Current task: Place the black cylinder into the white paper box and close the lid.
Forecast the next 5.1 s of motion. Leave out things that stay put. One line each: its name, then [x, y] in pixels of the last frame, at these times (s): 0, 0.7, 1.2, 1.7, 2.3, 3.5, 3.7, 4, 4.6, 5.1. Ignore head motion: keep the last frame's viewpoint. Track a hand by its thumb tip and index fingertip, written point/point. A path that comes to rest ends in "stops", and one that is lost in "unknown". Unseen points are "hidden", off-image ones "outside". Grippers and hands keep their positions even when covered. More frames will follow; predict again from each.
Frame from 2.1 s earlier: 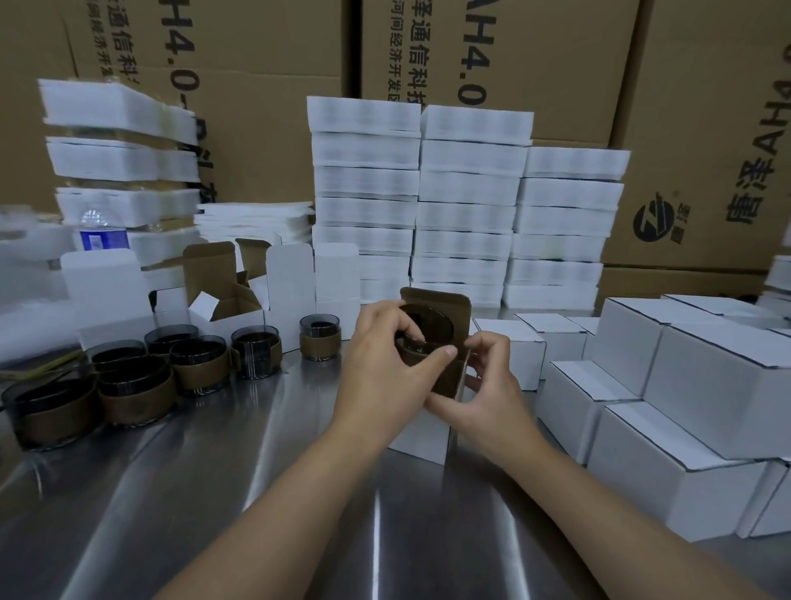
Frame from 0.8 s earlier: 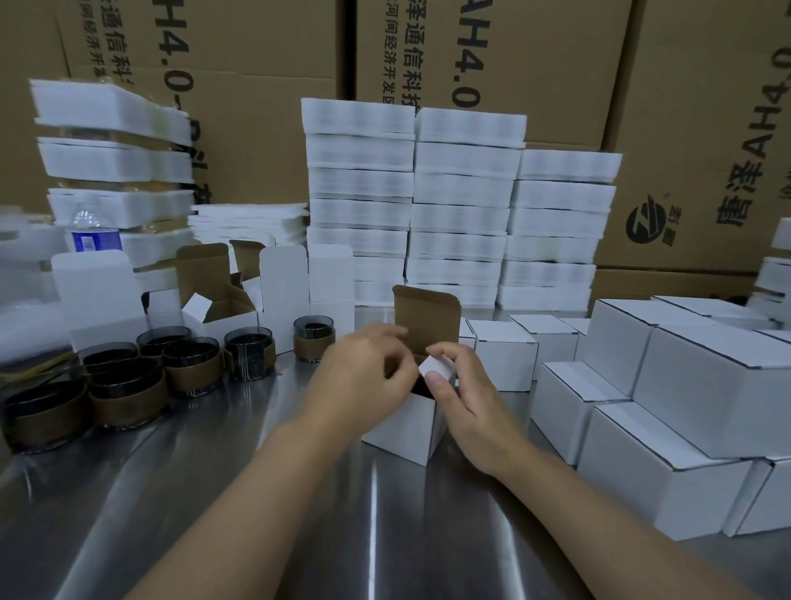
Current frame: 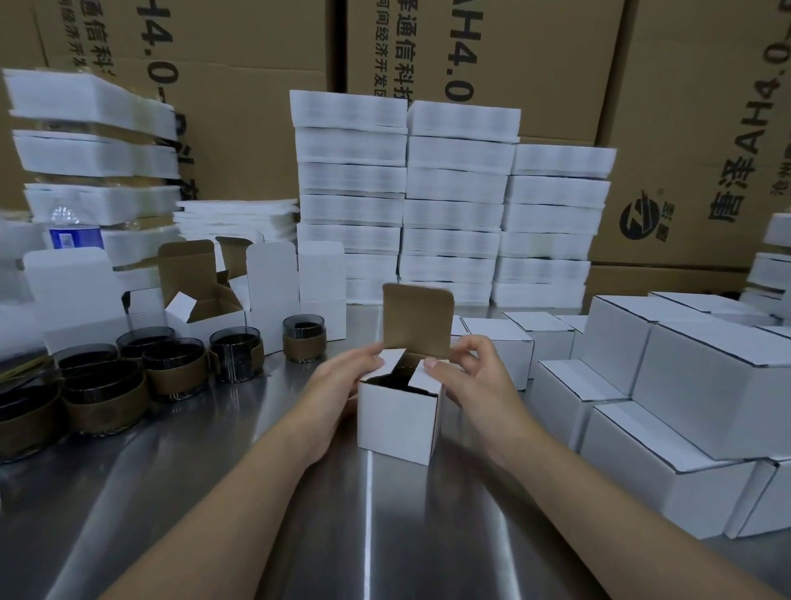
small white paper box: [399, 411] [403, 418] [403, 415] [400, 417] [399, 417] [398, 418] [399, 416] [404, 396] [433, 370] [440, 372]
left hand: [388, 363]/[394, 347] [373, 367]/[395, 364] [388, 363]/[401, 365] [388, 357]/[400, 362] [387, 353]/[400, 357] [389, 383]/[403, 365] [396, 388]/[402, 363] [390, 355]/[397, 350] [386, 344]/[402, 341] [387, 353]/[407, 360]
right hand: [422, 360]/[443, 351] [425, 367]/[416, 375] [393, 415]/[416, 377] [395, 388]/[393, 363] [396, 377]/[386, 355] [413, 375]/[386, 366] [413, 375]/[383, 371] [429, 363]/[421, 364] [445, 401]/[436, 372] [469, 411]/[460, 402]

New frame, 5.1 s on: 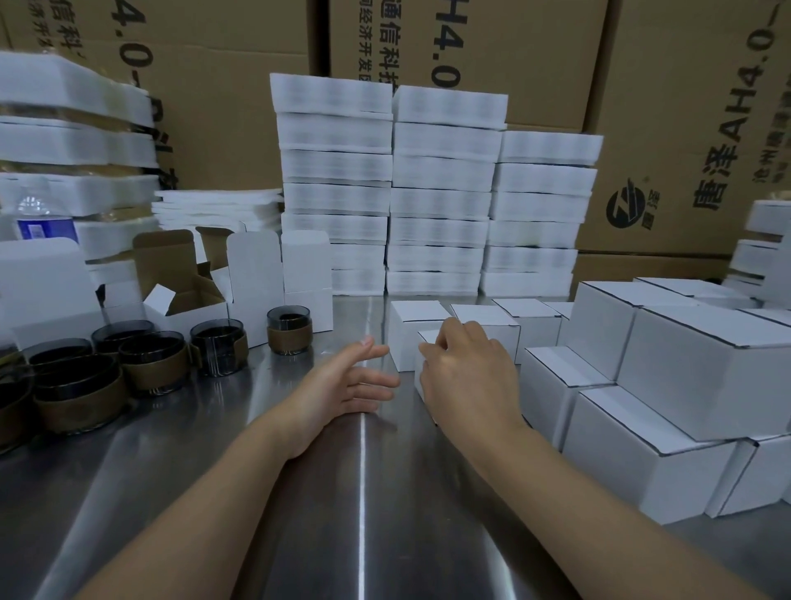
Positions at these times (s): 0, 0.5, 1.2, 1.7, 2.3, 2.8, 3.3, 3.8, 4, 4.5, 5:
small white paper box: [426, 361] [477, 346] [501, 340] [531, 338] [542, 340] [529, 346] stops
small white paper box: [307, 292] [307, 292] [307, 292] [307, 292] [307, 292] [307, 292] [318, 304] [333, 279] [366, 260] [364, 357] [371, 375]
left hand: [371, 342]/[394, 349] [374, 346]/[395, 353] [373, 347]/[395, 356] [375, 345]/[395, 356] [376, 345]/[396, 357] [389, 388]/[395, 374] [330, 273]/[326, 219] [324, 215]/[352, 198] [331, 198]/[346, 184] [245, 296]/[268, 272] [318, 344]/[351, 304]
right hand: [456, 399]/[447, 390] [458, 355]/[446, 335] [478, 358]/[472, 350] [489, 371]/[496, 353] [479, 381]/[491, 347] [399, 394]/[395, 371] [403, 395]/[396, 375] [405, 395]/[404, 369] [404, 390]/[408, 355] [368, 425]/[420, 296] [367, 433]/[388, 335]

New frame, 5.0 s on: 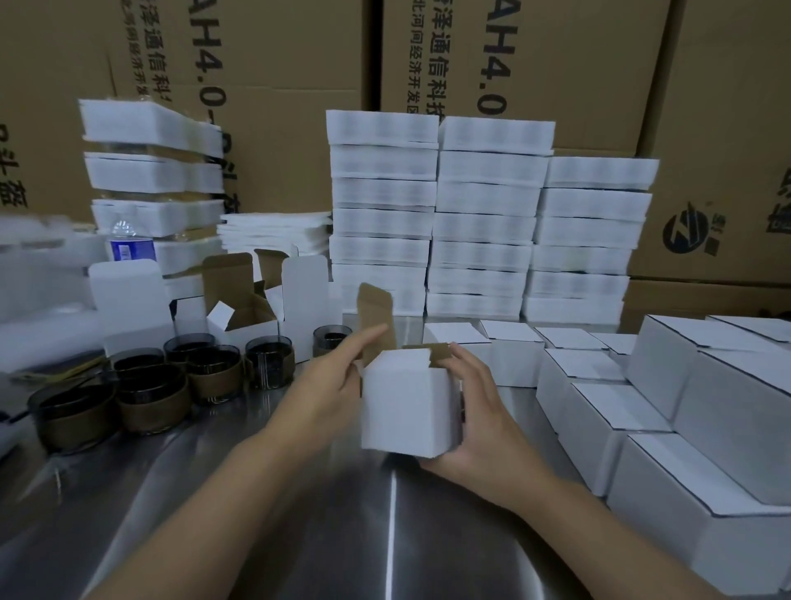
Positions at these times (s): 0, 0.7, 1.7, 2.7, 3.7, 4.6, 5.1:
small white paper box: [410, 402] [405, 432] [400, 415] [440, 432] [425, 428] [409, 423] [413, 426]
black cylinder with brown band: [331, 341] [331, 341] [350, 362] [430, 334] [415, 357] [416, 394] [416, 394]
left hand: [360, 366]/[393, 330] [374, 395]/[390, 365] [353, 371]/[351, 357] [443, 374]/[441, 362] [430, 377]/[430, 368] [384, 337]/[387, 310] [395, 377]/[399, 352]
right hand: [404, 458]/[428, 363] [412, 425]/[408, 410] [416, 433]/[387, 362] [448, 383]/[445, 361] [441, 391]/[449, 378] [441, 379]/[448, 359] [443, 374]/[443, 356]

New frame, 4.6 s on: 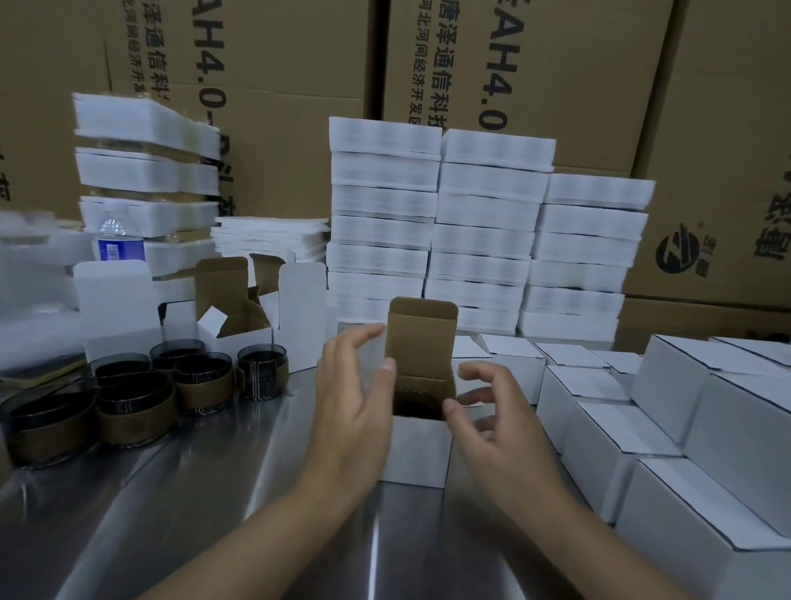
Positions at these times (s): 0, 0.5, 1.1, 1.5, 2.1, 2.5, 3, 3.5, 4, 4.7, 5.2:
small white paper box: [415, 443] [417, 444] [422, 448] [421, 450] [426, 454] [425, 453] [425, 453] [460, 433] [500, 401] [518, 395] [518, 395]
small white paper box: [299, 328] [299, 328] [299, 328] [299, 328] [299, 328] [299, 328] [299, 328] [299, 328] [299, 328] [301, 317] [331, 341]
left hand: [390, 350]/[393, 322] [396, 392]/[400, 365] [388, 395]/[401, 393] [413, 421]/[405, 399] [428, 460]/[421, 381] [426, 459]/[419, 385] [428, 463]/[418, 381] [437, 473]/[406, 362] [438, 463]/[409, 370] [330, 307]/[330, 278] [343, 306]/[337, 289]
right hand: [445, 395]/[453, 374] [446, 390]/[446, 371] [452, 408]/[437, 400] [419, 438]/[436, 408] [424, 419]/[424, 382] [424, 419]/[404, 399] [413, 445]/[398, 412] [435, 430]/[467, 420] [520, 416]/[528, 424] [444, 447]/[450, 417] [429, 442]/[439, 427]

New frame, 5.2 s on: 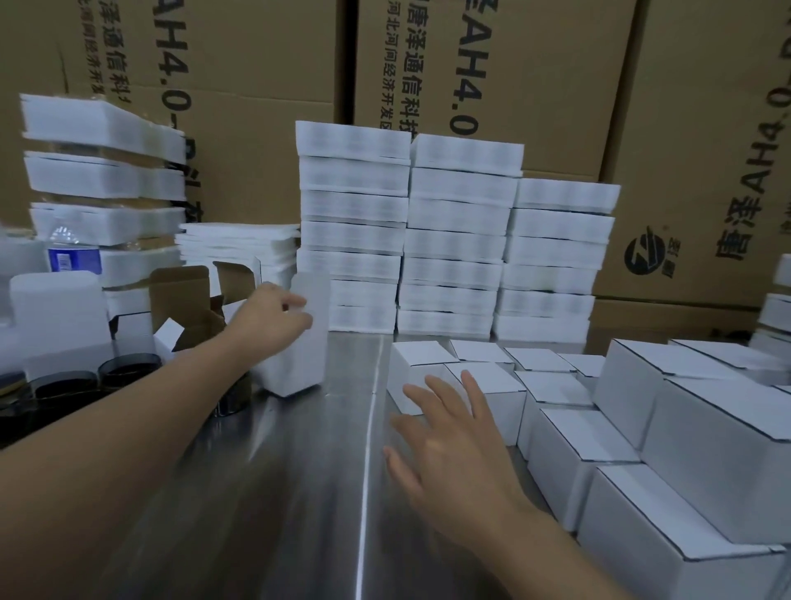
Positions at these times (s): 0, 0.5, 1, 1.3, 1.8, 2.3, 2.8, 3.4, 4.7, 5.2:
small white paper box: [293, 353] [388, 389] [353, 428] [357, 432] [334, 478] [345, 480] [331, 476] [332, 476] [338, 485] [343, 486]
black cylinder with brown band: [153, 401] [153, 401] [153, 401] [153, 401] [153, 401] [153, 401] [153, 401] hidden [358, 396] [353, 437]
left hand: [307, 315]/[302, 297] [416, 400]/[369, 295] [427, 468]/[452, 373] [381, 425]/[383, 351] [331, 391]/[310, 355] [336, 390]/[325, 366] [257, 355]/[236, 326] [203, 402]/[206, 360] [348, 431]/[358, 413] [360, 439]/[367, 447]
right hand: [390, 456]/[402, 439] [384, 438]/[407, 365] [361, 470]/[383, 382] [357, 465]/[413, 354] [365, 457]/[381, 377] [399, 431]/[367, 402] [377, 439]/[379, 402] [378, 440]/[380, 397] [377, 431]/[396, 382] [380, 435]/[386, 390]

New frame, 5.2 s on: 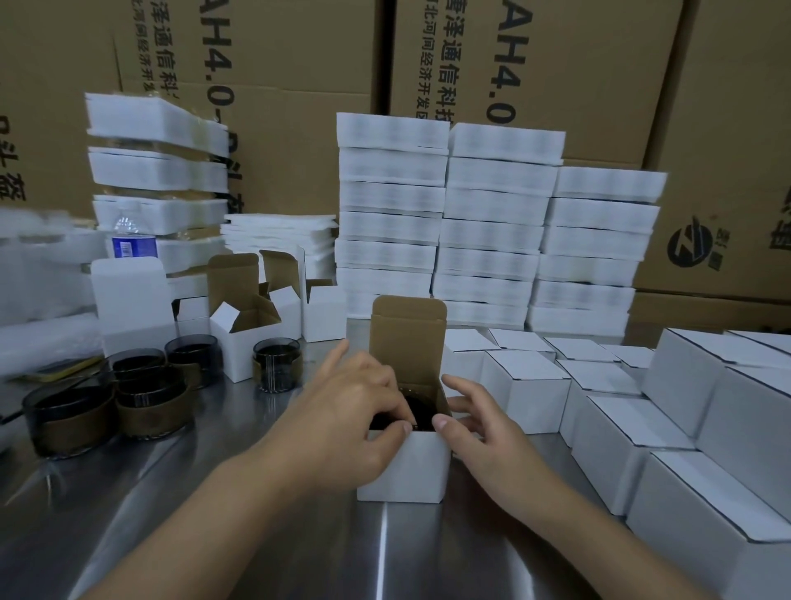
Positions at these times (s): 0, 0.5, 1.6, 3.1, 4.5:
small white paper box: [407, 455] [401, 452] [422, 462] [422, 461] [419, 456]
left hand: [417, 415]/[421, 424] [350, 339]/[366, 317] [404, 415]/[407, 376] [417, 482]/[421, 407] [420, 441]/[417, 394]
right hand: [430, 415]/[435, 373] [438, 415]/[432, 378] [424, 428]/[426, 382] [417, 468]/[419, 407] [430, 447]/[391, 416]

